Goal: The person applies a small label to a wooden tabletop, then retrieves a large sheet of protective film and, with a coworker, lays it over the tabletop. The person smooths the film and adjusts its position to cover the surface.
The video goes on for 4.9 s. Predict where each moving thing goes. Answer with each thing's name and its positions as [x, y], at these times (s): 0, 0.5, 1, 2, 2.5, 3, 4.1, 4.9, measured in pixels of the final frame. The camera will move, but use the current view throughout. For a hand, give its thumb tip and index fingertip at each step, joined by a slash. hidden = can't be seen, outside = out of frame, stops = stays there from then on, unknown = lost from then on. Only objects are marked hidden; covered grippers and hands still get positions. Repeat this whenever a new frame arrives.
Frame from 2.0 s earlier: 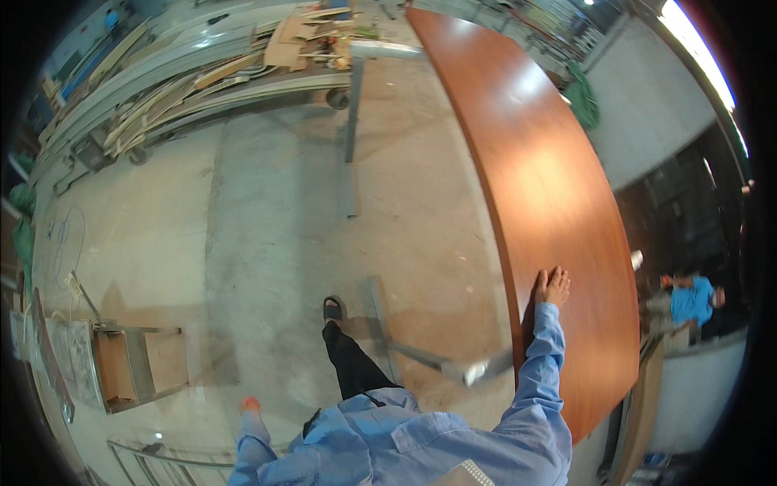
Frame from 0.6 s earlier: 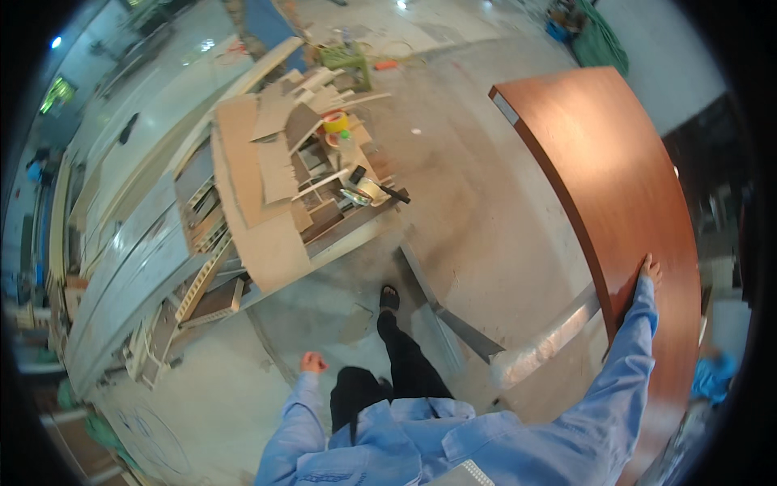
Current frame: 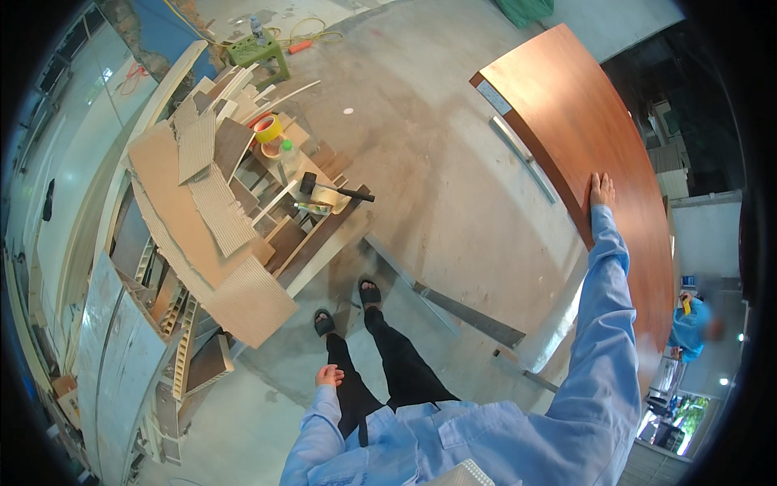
reddish-brown wooden panel: [622, 200] [627, 213] [623, 221] [615, 200] [618, 175] [620, 151] stops
left hand: [333, 365]/[335, 365] [309, 376]/[311, 376] [301, 364]/[305, 366] [473, 107]/[470, 69] [469, 99]/[480, 82] [472, 113]/[504, 104] [503, 48]/[517, 56] outside/[432, 3]
right hand: [593, 172]/[604, 170] [593, 187]/[606, 188] [586, 195]/[600, 196] [579, 191]/[597, 187] unknown

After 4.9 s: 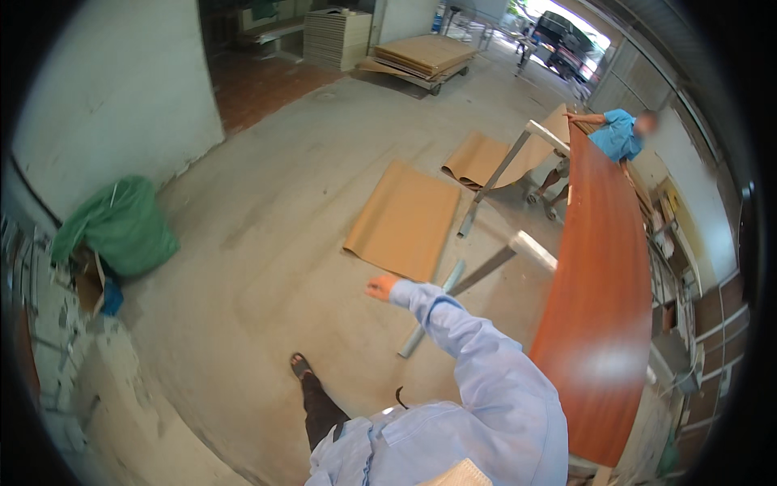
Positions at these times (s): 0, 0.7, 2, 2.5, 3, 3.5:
left hand: [283, 465]/[290, 466] [214, 207]/[216, 210] [260, 83]/[261, 86] [312, 12]/[312, 10] [336, 18]/[340, 17] [340, 18]/[343, 18]
right hand: [367, 296]/[368, 291] [349, 228]/[351, 234] [327, 43]/[326, 45] [340, 43]/[340, 45] [338, 19]/[339, 21] [337, 20]/[339, 20]

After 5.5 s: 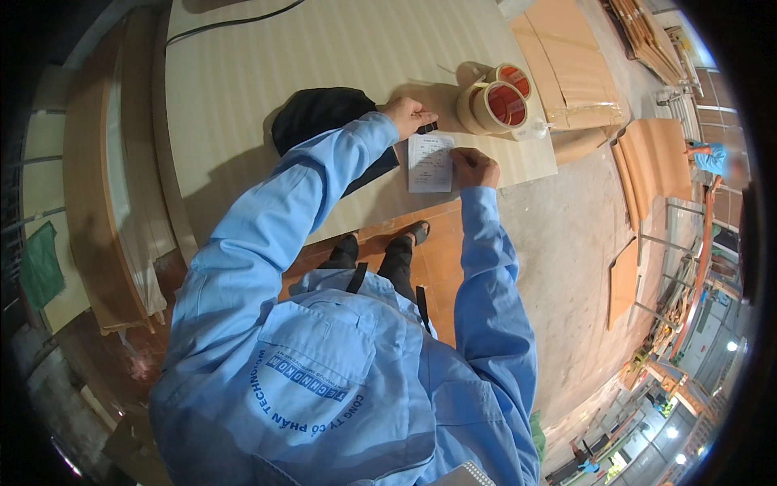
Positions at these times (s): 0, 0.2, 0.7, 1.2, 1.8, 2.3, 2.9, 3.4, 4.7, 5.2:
white paper label slip: [431, 163] [430, 161] [431, 160] [441, 161] [461, 157] [462, 163] [432, 194] [431, 193] [453, 161] [474, 161]
left hand: [437, 118]/[423, 124] [435, 112]/[424, 119] [435, 112]/[422, 121] [437, 110]/[424, 120] [436, 109]/[426, 119] [439, 107]/[429, 119] [433, 123]/[418, 128] [421, 110]/[408, 119] [434, 116]/[431, 125] [434, 130]/[425, 129]
right hand: [453, 152]/[456, 153] [450, 150]/[455, 152] [456, 151]/[457, 151] [458, 149]/[461, 148] [475, 146]/[475, 150] [483, 143]/[471, 149] [432, 177]/[450, 178] [427, 179]/[450, 177] [464, 148]/[459, 146] [492, 149]/[485, 144]

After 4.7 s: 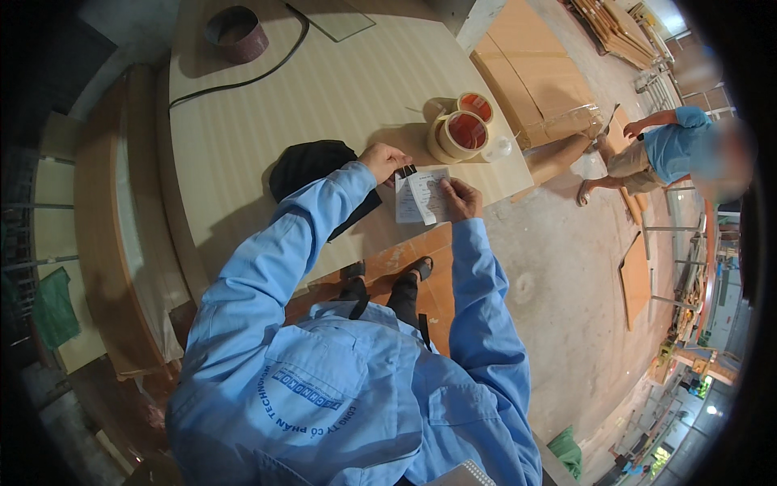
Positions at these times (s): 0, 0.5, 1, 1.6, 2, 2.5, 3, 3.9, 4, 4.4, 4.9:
white paper label slip: [431, 194] [449, 191] [547, 223] [527, 191] [496, 191] [496, 191] [496, 191] [496, 191] [496, 191] [496, 191] hidden
left hand: [410, 157]/[409, 166] [412, 170]/[406, 170] [390, 158]/[389, 141] [463, 245]/[465, 244] [434, 280]/[430, 282] unknown
right hand: [442, 181]/[438, 181] [467, 177]/[461, 174] [554, 222]/[551, 214] [531, 202]/[525, 194] [473, 358]/[469, 362] [484, 394]/[477, 391] [555, 350]/[551, 352] [586, 345]/[582, 348] [594, 334]/[590, 337] [610, 330]/[606, 332] [635, 330]/[631, 330]

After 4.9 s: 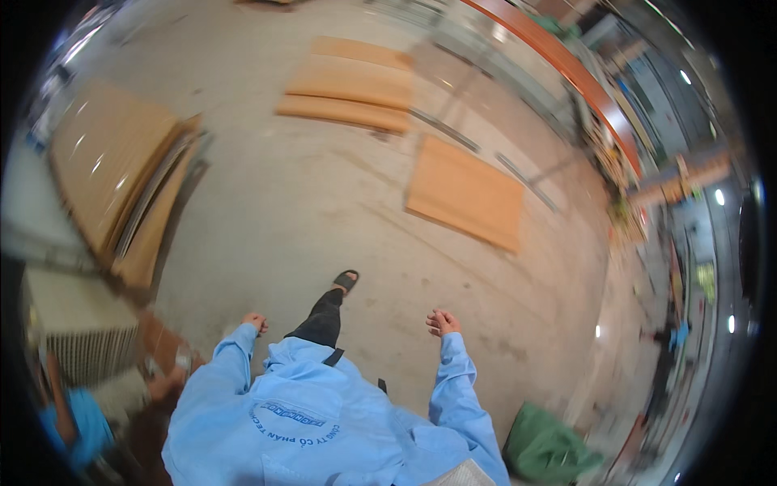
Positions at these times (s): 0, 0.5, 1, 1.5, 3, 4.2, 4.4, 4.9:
brown corrugated cardboard sheet: [466, 193] [466, 193] [466, 193] [466, 193] [441, 210] [512, 140] [519, 138] [525, 170]
left hand: [263, 316]/[265, 321] [397, 200]/[394, 204] [447, 227]/[441, 229] [467, 210]/[466, 214] [525, 277]/[507, 274] [524, 188]/[525, 191] [527, 170]/[527, 170] [595, 184]/[580, 164]
right hand: [438, 313]/[434, 313] [440, 400]/[435, 399] [534, 289]/[531, 289] [535, 223]/[532, 225] [503, 246]/[504, 250] [630, 153]/[626, 143] [634, 153]/[630, 143] [606, 161]/[598, 160]

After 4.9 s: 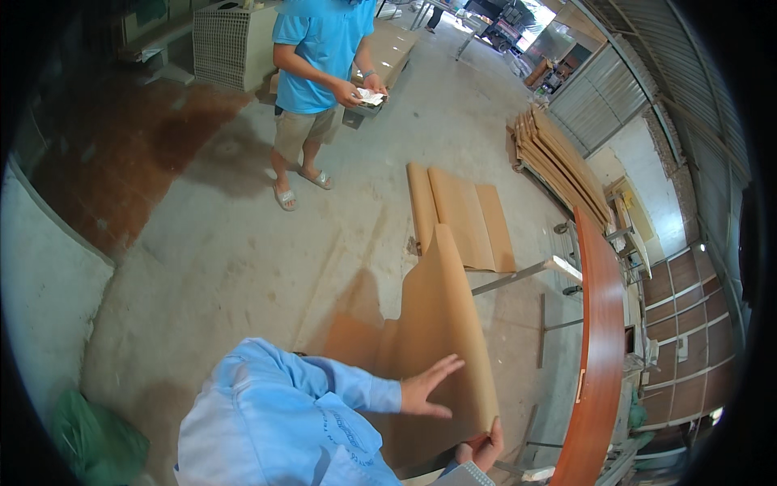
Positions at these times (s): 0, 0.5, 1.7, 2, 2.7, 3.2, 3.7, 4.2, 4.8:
brown corrugated cardboard sheet: [425, 352] [426, 342] [346, 443] [375, 477] [389, 468] outside outside outside outside
left hand: [445, 416]/[458, 361] [420, 432]/[457, 401] outside outside outside outside outside outside outside
right hand: [501, 420]/[492, 406] [471, 411]/[465, 399] [316, 484]/outside outside outside outside outside outside outside

